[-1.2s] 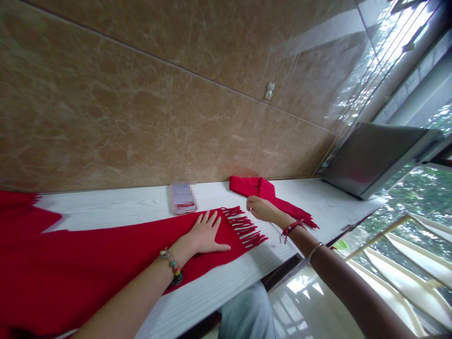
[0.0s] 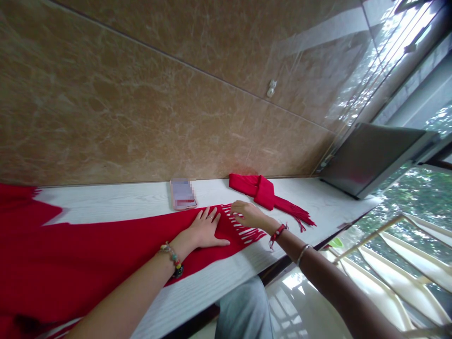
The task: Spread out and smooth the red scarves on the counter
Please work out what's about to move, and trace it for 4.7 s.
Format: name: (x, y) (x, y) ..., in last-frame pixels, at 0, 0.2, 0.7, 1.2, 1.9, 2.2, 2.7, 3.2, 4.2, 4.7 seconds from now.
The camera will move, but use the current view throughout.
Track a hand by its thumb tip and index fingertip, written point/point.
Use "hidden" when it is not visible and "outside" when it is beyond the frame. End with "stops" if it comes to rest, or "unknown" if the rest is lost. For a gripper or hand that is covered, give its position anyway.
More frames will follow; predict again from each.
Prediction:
red fringed scarf: (120, 249) (121, 250) (117, 247) (103, 280) (107, 267) (102, 268) (104, 263) (104, 251) (118, 268) (115, 263)
left hand: (231, 245)/(220, 214) (231, 245)/(220, 213) (207, 223)/(200, 208) (136, 235)/(134, 217) (117, 236)/(115, 233) (100, 237)/(97, 234) (88, 234)/(76, 237) (98, 219)/(90, 221) (120, 284)/(113, 287) (189, 246)/(190, 228)
right hand: (238, 216)/(234, 217) (243, 215)/(239, 217) (215, 210)/(211, 207) (218, 209)/(214, 207) (217, 213)/(209, 207) (217, 212)/(211, 208) (218, 207)/(215, 205) (220, 198)/(217, 198) (245, 230)/(239, 236) (201, 240)/(195, 223)

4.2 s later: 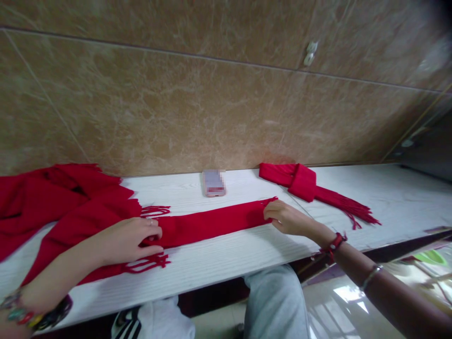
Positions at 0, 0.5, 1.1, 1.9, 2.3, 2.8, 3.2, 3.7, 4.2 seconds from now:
red fringed scarf: (167, 232) (165, 229) (166, 225) (163, 217) (165, 215) (163, 215) (164, 216) (164, 218) (159, 219)
left hand: (168, 242)/(164, 243) (218, 225)/(219, 211) (214, 228)/(224, 215) (204, 222)/(215, 212) (204, 222)/(214, 211) (205, 221)/(215, 211) (205, 222)/(215, 212) (206, 221)/(215, 211) (205, 223)/(207, 207)
right hand: (273, 217)/(266, 223) (228, 221)/(223, 207) (267, 208)/(264, 198) (286, 209)/(283, 214) (265, 206)/(258, 207) (286, 202)/(282, 205) (282, 219)/(277, 223) (238, 207)/(232, 208) (223, 212)/(217, 207)

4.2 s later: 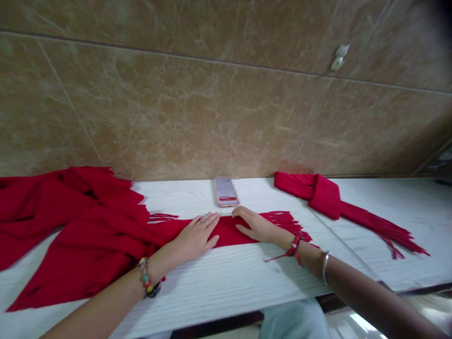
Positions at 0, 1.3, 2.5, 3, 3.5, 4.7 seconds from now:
left hand: (217, 238)/(219, 219) (213, 240)/(207, 216) stops
right hand: (238, 226)/(231, 220) (230, 233)/(226, 215) (260, 226)/(255, 211) (286, 238)/(273, 208) (303, 229)/(291, 209) (221, 235)/(216, 216)

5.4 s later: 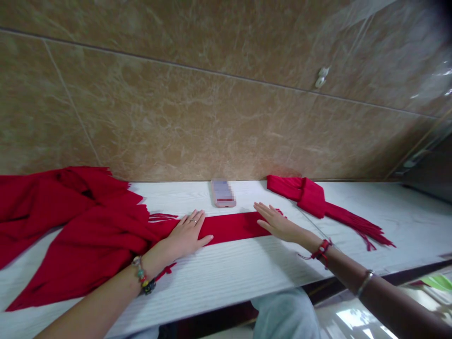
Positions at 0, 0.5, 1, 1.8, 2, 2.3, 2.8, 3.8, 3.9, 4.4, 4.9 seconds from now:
left hand: (211, 237)/(205, 215) (142, 240)/(149, 218) (136, 231)/(139, 221) (104, 233)/(117, 233) (92, 233)/(100, 234) (94, 230)/(108, 217) (182, 248)/(193, 234) (191, 229)/(208, 228) (186, 234)/(208, 233) (172, 238)/(205, 233) unknown
right hand: (256, 222)/(250, 208) (221, 236)/(213, 219) (245, 227)/(236, 213) (218, 244)/(204, 231) (220, 245)/(206, 229) (220, 246)/(205, 228) (222, 243)/(207, 228) (243, 228)/(227, 229) (246, 229)/(230, 229) (265, 221)/(249, 221) (294, 216)/(277, 211)

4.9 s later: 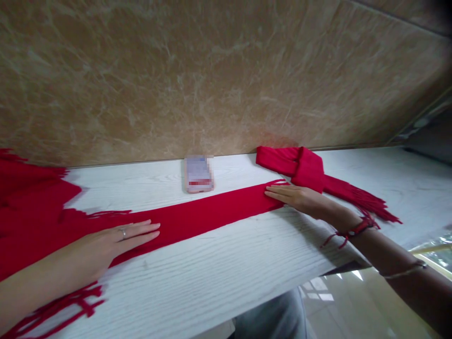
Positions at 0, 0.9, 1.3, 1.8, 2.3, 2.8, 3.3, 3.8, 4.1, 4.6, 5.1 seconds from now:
red fringed scarf: (109, 223) (111, 235) (117, 235) (100, 241) (101, 243) (99, 243) (103, 242) (105, 250) (110, 248) stops
right hand: (286, 199)/(265, 194) (217, 220)/(209, 201) (260, 200)/(255, 186) (190, 233)/(180, 213) (193, 230)/(184, 209) (195, 228)/(186, 207) (215, 206)/(206, 189) (196, 240)/(185, 214) (150, 257)/(135, 244) (167, 247)/(143, 248) (159, 261)/(140, 249)

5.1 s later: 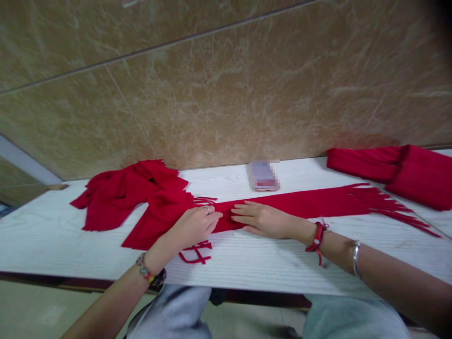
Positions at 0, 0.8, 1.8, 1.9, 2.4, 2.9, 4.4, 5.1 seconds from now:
red fringed scarf: (213, 213) (204, 211) (208, 213) (207, 211) (222, 216) (221, 217) (236, 200) (230, 199)
left hand: (215, 220)/(220, 216) (226, 224)/(228, 207) (227, 225)/(225, 205) (227, 224)/(225, 205) (265, 197)/(269, 197) (269, 196)/(268, 198) (343, 185)/(346, 186) (298, 197)/(304, 199)
right hand: (244, 229)/(230, 219) (245, 228)/(233, 211) (334, 208)/(323, 203) (343, 205)/(333, 200) (289, 221)/(286, 223) (288, 220)/(289, 224) (363, 203)/(349, 199) (369, 200)/(354, 197)

